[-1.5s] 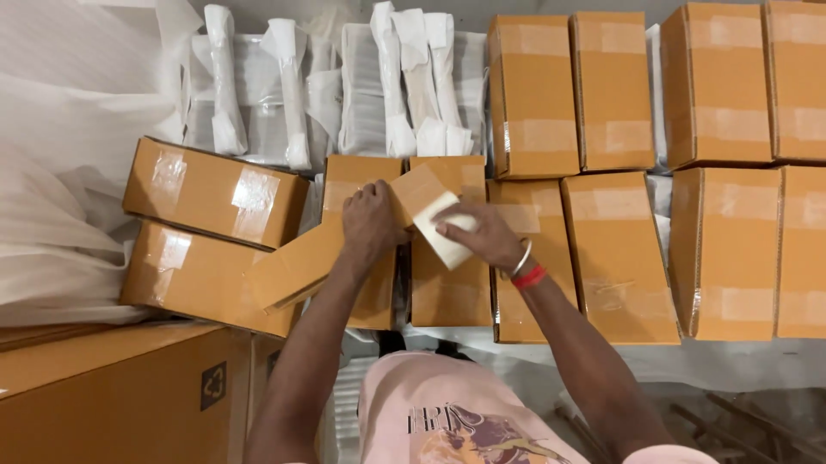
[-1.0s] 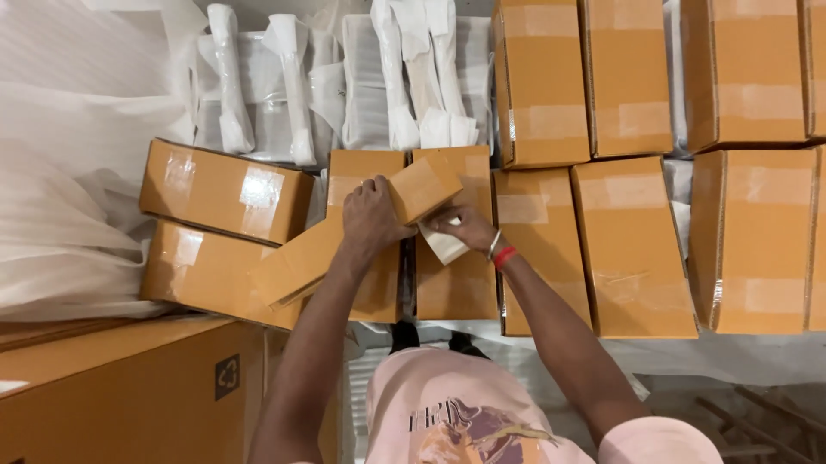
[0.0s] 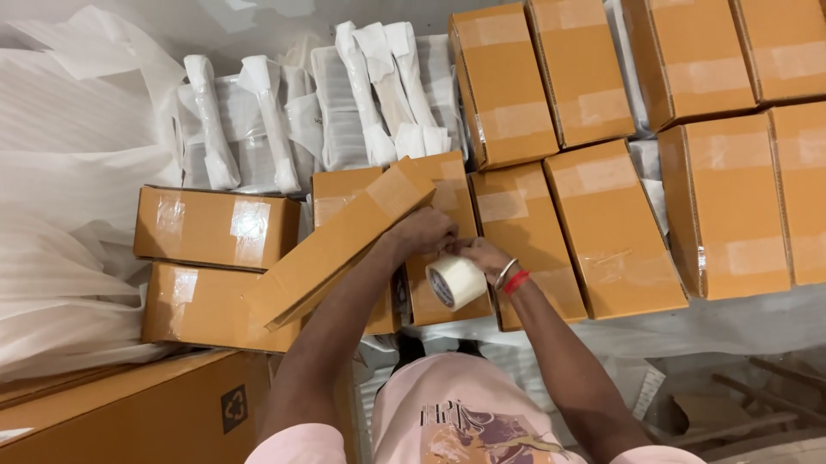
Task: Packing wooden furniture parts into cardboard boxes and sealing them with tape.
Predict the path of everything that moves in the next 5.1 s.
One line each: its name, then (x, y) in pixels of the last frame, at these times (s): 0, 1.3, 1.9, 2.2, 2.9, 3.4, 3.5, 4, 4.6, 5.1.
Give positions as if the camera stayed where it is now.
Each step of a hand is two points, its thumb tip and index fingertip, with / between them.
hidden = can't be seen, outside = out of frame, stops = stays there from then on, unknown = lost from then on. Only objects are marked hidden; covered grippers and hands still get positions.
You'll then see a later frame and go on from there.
slim taped cardboard box: (339, 247) (360, 226) (362, 221) (358, 226) (392, 201) (388, 207) (388, 207) (388, 207) (375, 198) (374, 197)
roll of clear packing tape: (456, 281) (415, 211) (420, 261) (485, 266) (473, 287) (382, 307) (391, 306) (366, 257) (383, 252) (387, 252)
left hand: (449, 237)/(446, 238) (381, 140)/(369, 164) (401, 163)/(381, 170) (390, 180)/(354, 149) (376, 287)/(322, 243) (365, 268)/(362, 279) (322, 242)/(320, 250) (330, 219)/(320, 223) (337, 234)/(324, 234) (331, 225)/(350, 218)
right hand: (448, 245)/(443, 249) (423, 194)/(431, 186) (432, 243)/(424, 239) (504, 248)/(494, 242) (480, 267)/(466, 266) (386, 325)/(370, 254) (396, 321)/(377, 266) (373, 257)/(366, 238) (383, 241)/(389, 225) (388, 244)/(398, 225)

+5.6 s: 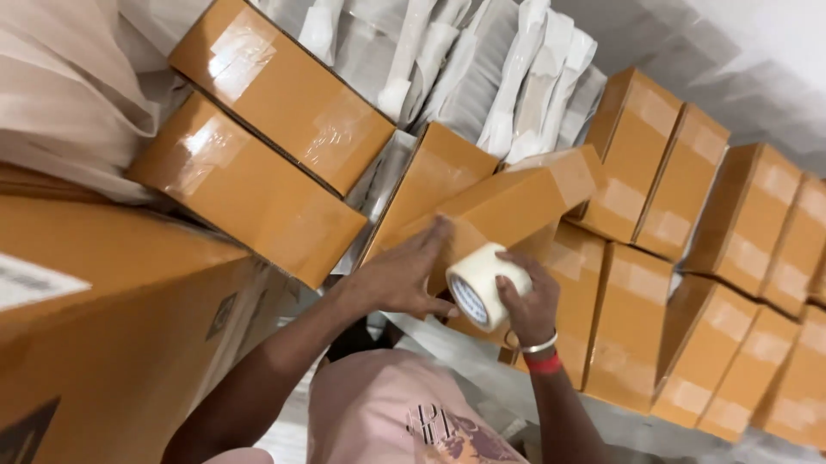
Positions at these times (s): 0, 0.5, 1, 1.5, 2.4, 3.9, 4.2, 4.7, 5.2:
slim taped cardboard box: (497, 217) (517, 220) (522, 205) (518, 215) (481, 185) (492, 173) (493, 175) (501, 179) (495, 189)
roll of clear packing tape: (487, 286) (473, 304) (448, 277) (439, 279) (496, 318) (452, 277) (437, 279) (447, 272) (480, 326)
left hand: (460, 315)/(446, 224) (435, 290)/(407, 227) (432, 284)/(406, 228) (455, 300)/(435, 219) (454, 265)/(450, 264) (476, 169)/(443, 160) (475, 166)/(443, 157) (483, 180)/(442, 165) (400, 202)/(389, 204)
right hand: (498, 280)/(504, 261) (473, 288)/(468, 286) (446, 286)/(449, 277) (432, 266)/(435, 260) (470, 314)/(471, 318) (454, 277)/(466, 253) (423, 275)/(432, 256) (435, 270)/(441, 248) (496, 311)/(490, 301)

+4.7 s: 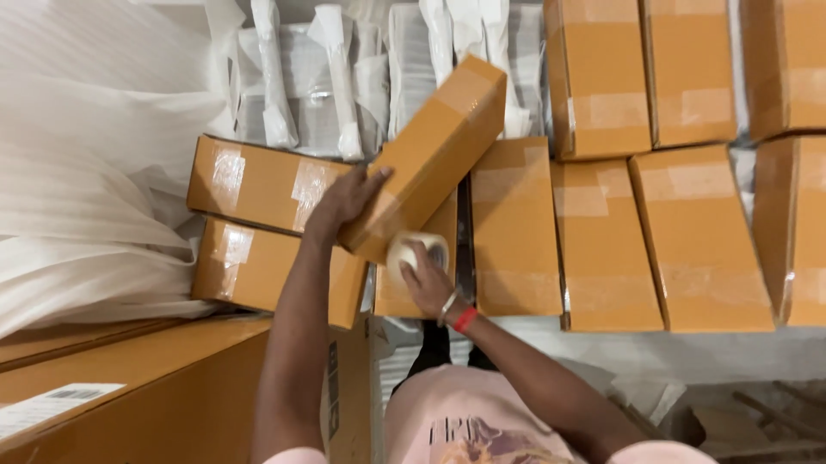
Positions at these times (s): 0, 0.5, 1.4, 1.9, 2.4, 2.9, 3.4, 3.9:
slim taped cardboard box: (426, 157) (423, 169) (423, 169) (423, 169) (423, 169) (423, 169) (423, 169) (364, 71)
roll of clear packing tape: (417, 259) (481, 296) (508, 247) (507, 240) (506, 232) (505, 226) (498, 237) (504, 237)
white-wrapped furniture leg with flared end: (339, 81) (339, 81) (331, 59) (274, 36) (225, 52) (252, 205) (262, 217) (262, 217)
white-wrapped furniture leg: (272, 73) (272, 73) (272, 73) (255, 41) (214, 65) (275, 207) (285, 215) (285, 215)
left hand: (389, 168)/(370, 172) (345, 219)/(351, 225) (354, 101)/(333, 102) (279, 79)/(259, 70) (247, 85)/(232, 81) (280, 220)/(279, 217) (380, 224)/(329, 187) (362, 141)/(312, 113)
right hand: (401, 263)/(404, 241) (488, 276)/(483, 269) (486, 250)/(487, 240) unknown

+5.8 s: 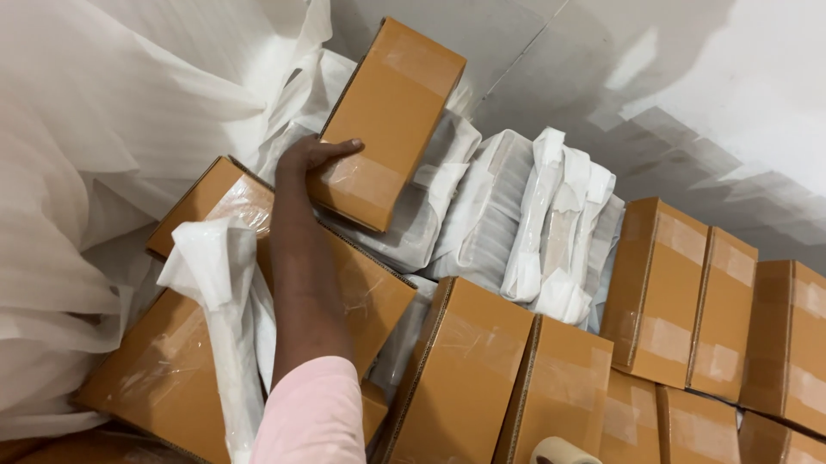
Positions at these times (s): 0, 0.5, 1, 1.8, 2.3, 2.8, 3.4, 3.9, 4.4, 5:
slim taped cardboard box: (385, 125) (361, 102) (323, 139) stops
roll of clear packing tape: hidden hidden (564, 460) outside outside outside outside outside outside outside
narrow open cardboard box: hidden hidden hidden outside outside outside outside outside outside (529, 372)
left hand: (358, 148)/(340, 153) (337, 131)/(298, 130) (486, 295)/(478, 276) outside outside outside outside unknown

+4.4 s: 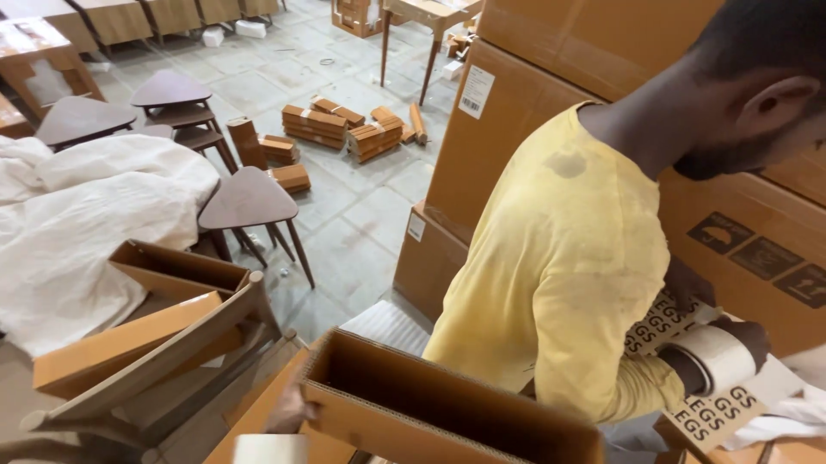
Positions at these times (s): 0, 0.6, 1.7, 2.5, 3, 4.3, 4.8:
roll of clear packing tape: (270, 450) outside (660, 402) (734, 366) hidden (647, 436) (659, 428)
white-wrapped furniture leg with flared end: (719, 350) (719, 350) (719, 350) (747, 311) outside outside outside
white-wrapped furniture leg: (739, 359) (739, 359) (739, 359) (752, 331) outside outside outside
narrow open cardboard box: (445, 412) outside outside outside hidden outside outside
left hand: (324, 424)/(316, 365) outside (754, 396)/(773, 399) outside unknown

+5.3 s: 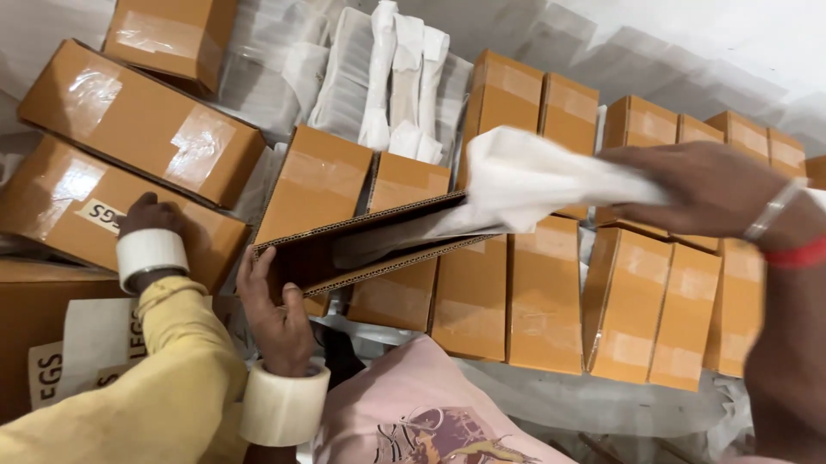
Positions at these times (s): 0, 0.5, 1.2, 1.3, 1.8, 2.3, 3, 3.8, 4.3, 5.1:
roll of clear packing tape: (283, 403) (288, 397) (337, 404) (355, 383) (318, 294) (323, 391) (314, 395) (323, 393) (329, 400) (316, 413)
white-wrapped furniture leg with flared end: (497, 206) (455, 219) (441, 236) (444, 237) (439, 214) (427, 218) (417, 230) (382, 234) (382, 234) hidden
white-wrapped furniture leg: (594, 180) (553, 228) (552, 224) (573, 220) (506, 291) (506, 291) (506, 291) (506, 291) (547, 285) (412, 237)
narrow open cardboard box: (374, 245) (387, 245) (390, 250) (397, 253) (381, 229) (394, 231) (401, 221) (379, 232) (390, 235) (408, 230)
left hand: (288, 287)/(272, 249) (289, 287)/(273, 247) (398, 282)/(402, 262) (412, 262)/(413, 248) (400, 238)/(385, 216) (333, 252)/(335, 232) (301, 277)/(265, 246) (296, 284)/(262, 252) (308, 285)/(276, 247) (311, 285)/(274, 250)
right hand: (611, 212)/(597, 153) (517, 237)/(534, 193) (534, 250)/(527, 217) (541, 244)/(541, 216) (519, 255)/(539, 244) (411, 239)/(422, 228) (432, 238)/(410, 218) (516, 225)/(519, 229) (543, 292)/(543, 282) (415, 249)/(399, 225)

